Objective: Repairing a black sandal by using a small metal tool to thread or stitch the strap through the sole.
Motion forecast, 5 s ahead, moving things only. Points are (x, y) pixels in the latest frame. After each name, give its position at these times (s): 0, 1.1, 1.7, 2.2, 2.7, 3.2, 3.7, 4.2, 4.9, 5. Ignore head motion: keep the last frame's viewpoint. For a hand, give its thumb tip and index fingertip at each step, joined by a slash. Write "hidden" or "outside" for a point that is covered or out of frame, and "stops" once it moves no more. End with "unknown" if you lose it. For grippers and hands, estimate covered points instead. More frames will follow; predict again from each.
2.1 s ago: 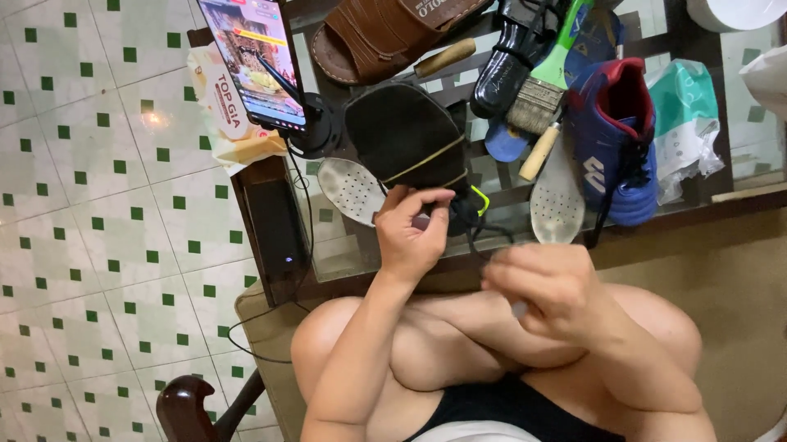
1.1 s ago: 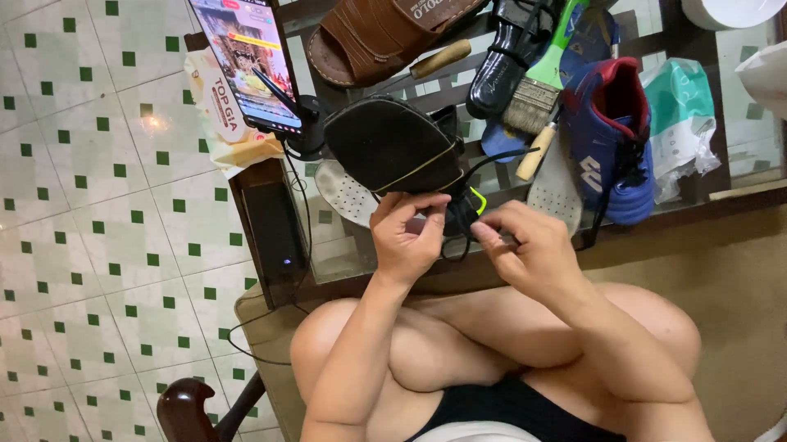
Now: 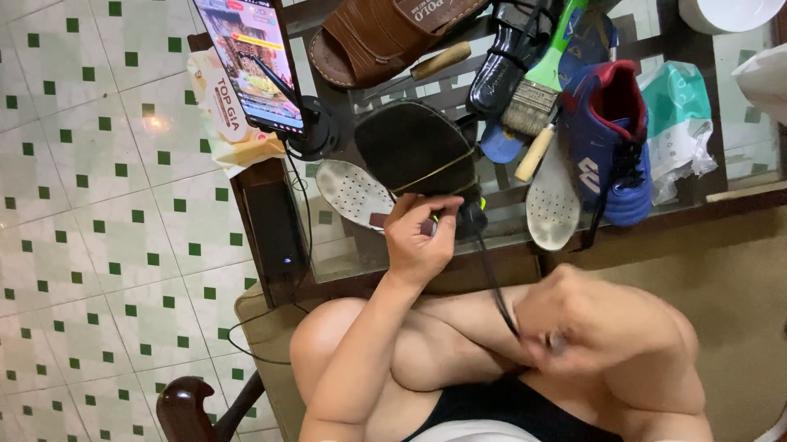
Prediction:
black sandal with rubber bands: (424, 162) (450, 149) (456, 153) (464, 150) (470, 161) (474, 194) (477, 192) (468, 158) (452, 163) (449, 163)
black lace: (492, 280) (476, 227) (489, 221) (488, 227) (483, 237) (445, 248) (449, 248) (479, 243) stops
metal tweezers: (553, 341) (506, 257) (530, 223) (548, 197) (525, 197) hidden hidden hidden hidden hidden
left hand: (447, 209)/(454, 199) (449, 211)/(435, 213) (461, 210)/(452, 209) (469, 209)/(452, 214) (472, 216)/(449, 213) (476, 222)/(457, 212) (473, 223)/(456, 210) (464, 215)/(464, 221) (447, 215)/(470, 220) (453, 214)/(465, 223)
right hand: (546, 373)/(561, 366) (488, 231)/(485, 232) (518, 190)/(506, 190) (509, 207)/(512, 222) (503, 224)/(489, 214) (483, 246)/(492, 235) (485, 248)/(487, 245) (508, 211)/(497, 218) (497, 214)/(493, 224) (499, 213)/(493, 224)

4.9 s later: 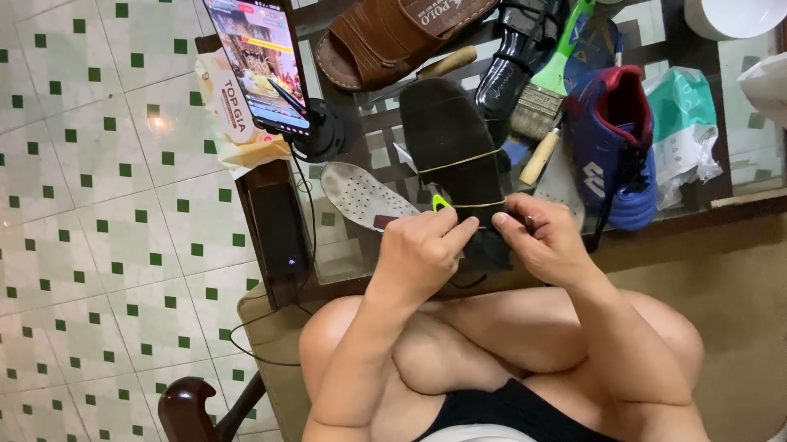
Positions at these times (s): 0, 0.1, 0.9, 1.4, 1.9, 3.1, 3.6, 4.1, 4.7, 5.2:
black sandal with rubber bands: (457, 165) (454, 165) (482, 131) (451, 122) (515, 142) (519, 150) (503, 144) (506, 152) (459, 143) (459, 144)
black lace: (480, 246) (479, 246) (484, 251) (486, 240) (508, 240) (507, 239) (497, 238) (497, 241) (481, 242) (481, 243)
metal tweezers: hidden hidden (619, 206) (585, 182) (564, 212) (565, 208) (546, 196) (539, 199) (561, 235) (547, 243)
left hand: (453, 215)/(475, 221) (458, 216)/(469, 225) (488, 229)/(456, 179) (469, 221)/(439, 171) (508, 250)/(474, 193) (511, 250)/(477, 199) (504, 243)/(479, 211) (505, 246)/(477, 235) (481, 250)/(455, 231) (483, 254)/(454, 234)
right hand: (502, 216)/(497, 226) (503, 215)/(498, 226) (613, 186)/(559, 170) (563, 187)/(566, 180) (571, 212)/(555, 208) (571, 201)/(549, 208) (564, 178)/(542, 192) (557, 179)/(537, 195) (564, 252)/(558, 245) (551, 263)/(543, 255)

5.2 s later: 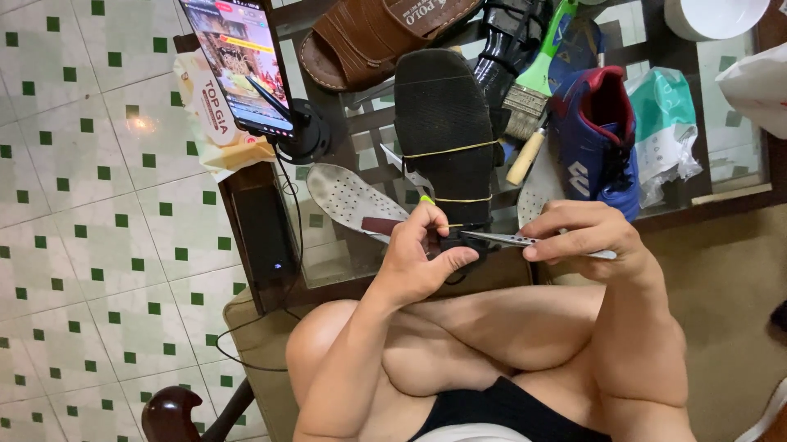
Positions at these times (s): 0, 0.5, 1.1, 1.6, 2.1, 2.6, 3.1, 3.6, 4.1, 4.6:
black sandal with rubber bands: (445, 145) (456, 150) (460, 148) (473, 151) (474, 151) (477, 148) (466, 144) (465, 142) (476, 144) (515, 168)
black lace: (470, 246) (476, 251) (478, 239) (479, 236) (481, 239) (487, 243) (488, 241) (484, 243) stops
metal tweezers: (536, 244) (530, 250) (536, 230) (538, 223) (539, 213) (516, 210) (523, 204) (571, 226) (536, 242) (503, 257)
left hand: (472, 257)/(442, 237) (472, 265)/(444, 241) (482, 260)/(451, 238) (480, 256)/(452, 242) (481, 255)/(452, 244) (482, 252)/(453, 243) (481, 248)/(468, 230) (473, 252)/(457, 218) (476, 257)/(444, 219) (490, 259)/(461, 235)
right hand: (541, 264)/(532, 257) (544, 262)/(527, 263) (550, 242)/(529, 242) (548, 226)/(526, 231) (549, 205)/(529, 215) (534, 189)/(516, 196) (538, 186)/(518, 194) (583, 228)/(563, 225) (559, 257)/(548, 257) (493, 237)/(493, 239)

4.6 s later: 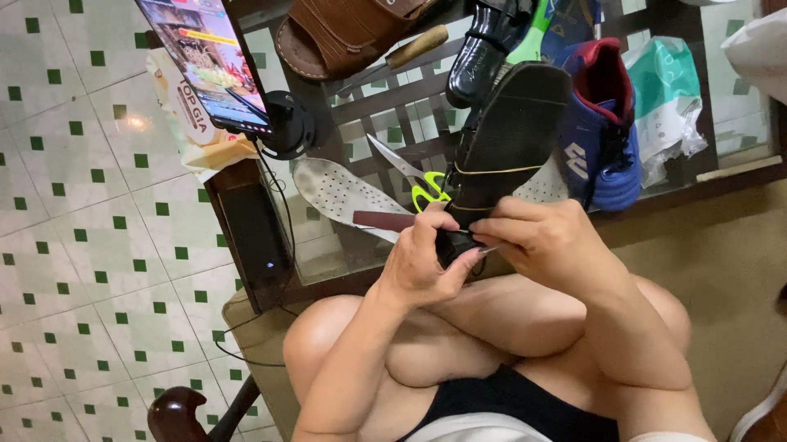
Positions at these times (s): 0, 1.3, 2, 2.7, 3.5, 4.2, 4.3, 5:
black sandal with rubber bands: (502, 157) (503, 153) (497, 143) (484, 143) (447, 135) (452, 137) (450, 137) (454, 147)
black lace: (470, 239) (484, 257) (485, 253) (484, 257) (482, 239) (481, 237) (482, 236) (477, 230)
metal tweezers: (492, 249) (489, 243) (502, 228) (502, 238) (586, 259) (535, 246) (524, 240) (497, 235)
left hand: (480, 252)/(449, 228) (475, 245)/(451, 226) (477, 243)/(472, 221) (474, 242)/(458, 234) (459, 260)/(441, 232) (465, 260)/(443, 236) (468, 262)/(442, 239) (468, 248)/(442, 235)
right hand: (482, 229)/(482, 231) (484, 237)/(483, 233) (485, 226)/(488, 235) (478, 222)/(473, 223) (603, 287)/(574, 258) (541, 256)/(516, 246) (546, 239)/(515, 238) (530, 213)/(497, 230)

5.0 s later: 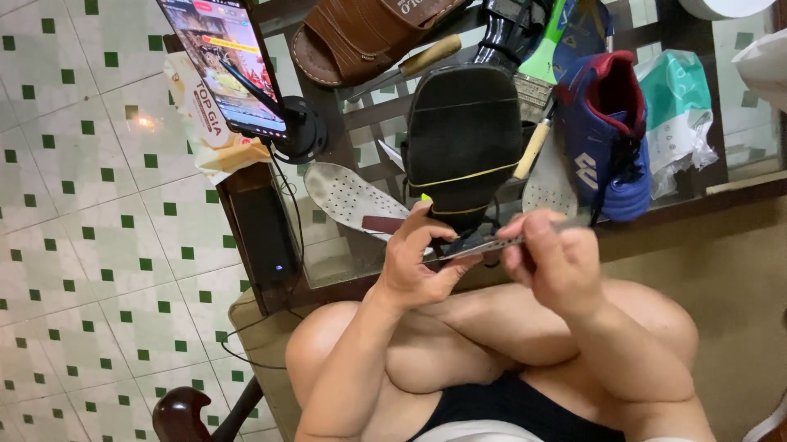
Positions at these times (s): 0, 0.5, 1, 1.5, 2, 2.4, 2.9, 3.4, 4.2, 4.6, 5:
black sandal with rubber bands: (462, 155) (430, 139) (440, 146) (457, 153) (450, 149) (450, 148) (453, 146) (480, 158) (457, 148) stops
black lace: (484, 237) (474, 229) (479, 237) (481, 239) (482, 237) (482, 231) (482, 231) (482, 251) (448, 261) (456, 243) (455, 243)
metal tweezers: (504, 242) (532, 270) (533, 258) (525, 252) (521, 237) (551, 283) (540, 269) (536, 224) (500, 315) (545, 289) (532, 253)
left hand: (475, 255)/(450, 241) (468, 254)/(439, 232) (478, 259)/(425, 229) (473, 260)/(420, 220) (469, 252)/(416, 215) (471, 253)/(418, 216) (471, 256)/(420, 217) (482, 268)/(432, 223) (469, 257)/(423, 214) stops
right hand: (537, 221)/(504, 237) (552, 292)/(510, 267) (558, 268)/(516, 256) (549, 256)/(505, 251) (548, 216)/(513, 235) (556, 292)/(527, 280) (550, 289)/(523, 268) (561, 209)/(526, 224) (521, 326)/(503, 321) (563, 317)/(537, 299) (551, 265)/(522, 257)

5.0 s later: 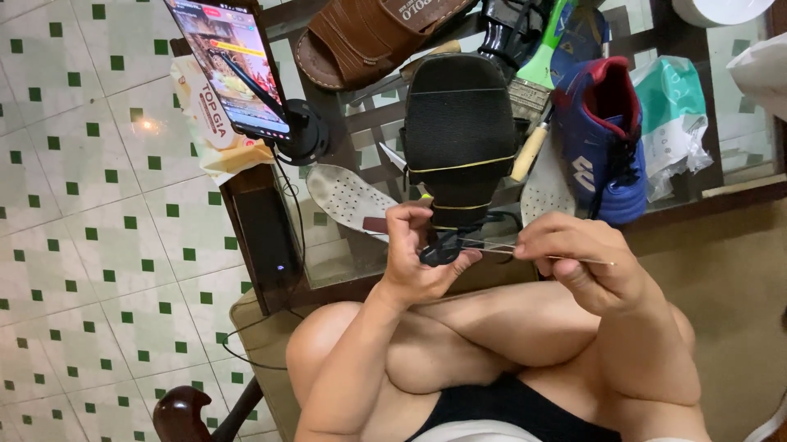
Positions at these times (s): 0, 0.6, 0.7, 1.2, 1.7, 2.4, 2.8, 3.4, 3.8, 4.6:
black sandal with rubber bands: (459, 147) (464, 148) (467, 148) (458, 145) (468, 147) (475, 149) (463, 147) (454, 142) (451, 139) (459, 127)
black lace: (457, 242) (453, 252) (452, 272) (451, 285) (435, 280) (435, 279) (431, 291) (425, 338) (437, 332) (447, 281)
metal tweezers: (535, 252) (542, 272) (541, 301) (518, 379) (556, 279) (539, 250) (545, 303) (512, 436) (519, 417) (535, 377)
left hand: (472, 256)/(427, 213) (475, 252)/(424, 215) (473, 251)/(428, 214) (470, 252)/(428, 211) (468, 266)/(435, 212) (474, 269)/(437, 217) (469, 265)/(432, 215) (475, 247)/(430, 210) (480, 237)/(431, 206) (474, 228)/(437, 188)
right hand: (554, 264)/(525, 256) (570, 265)/(531, 271) (566, 298)/(533, 306) (540, 425)/(543, 407) (579, 302)/(556, 287) (563, 252)/(538, 256) (560, 307)/(543, 309) (537, 434)/outside outside (564, 435)/(533, 401)

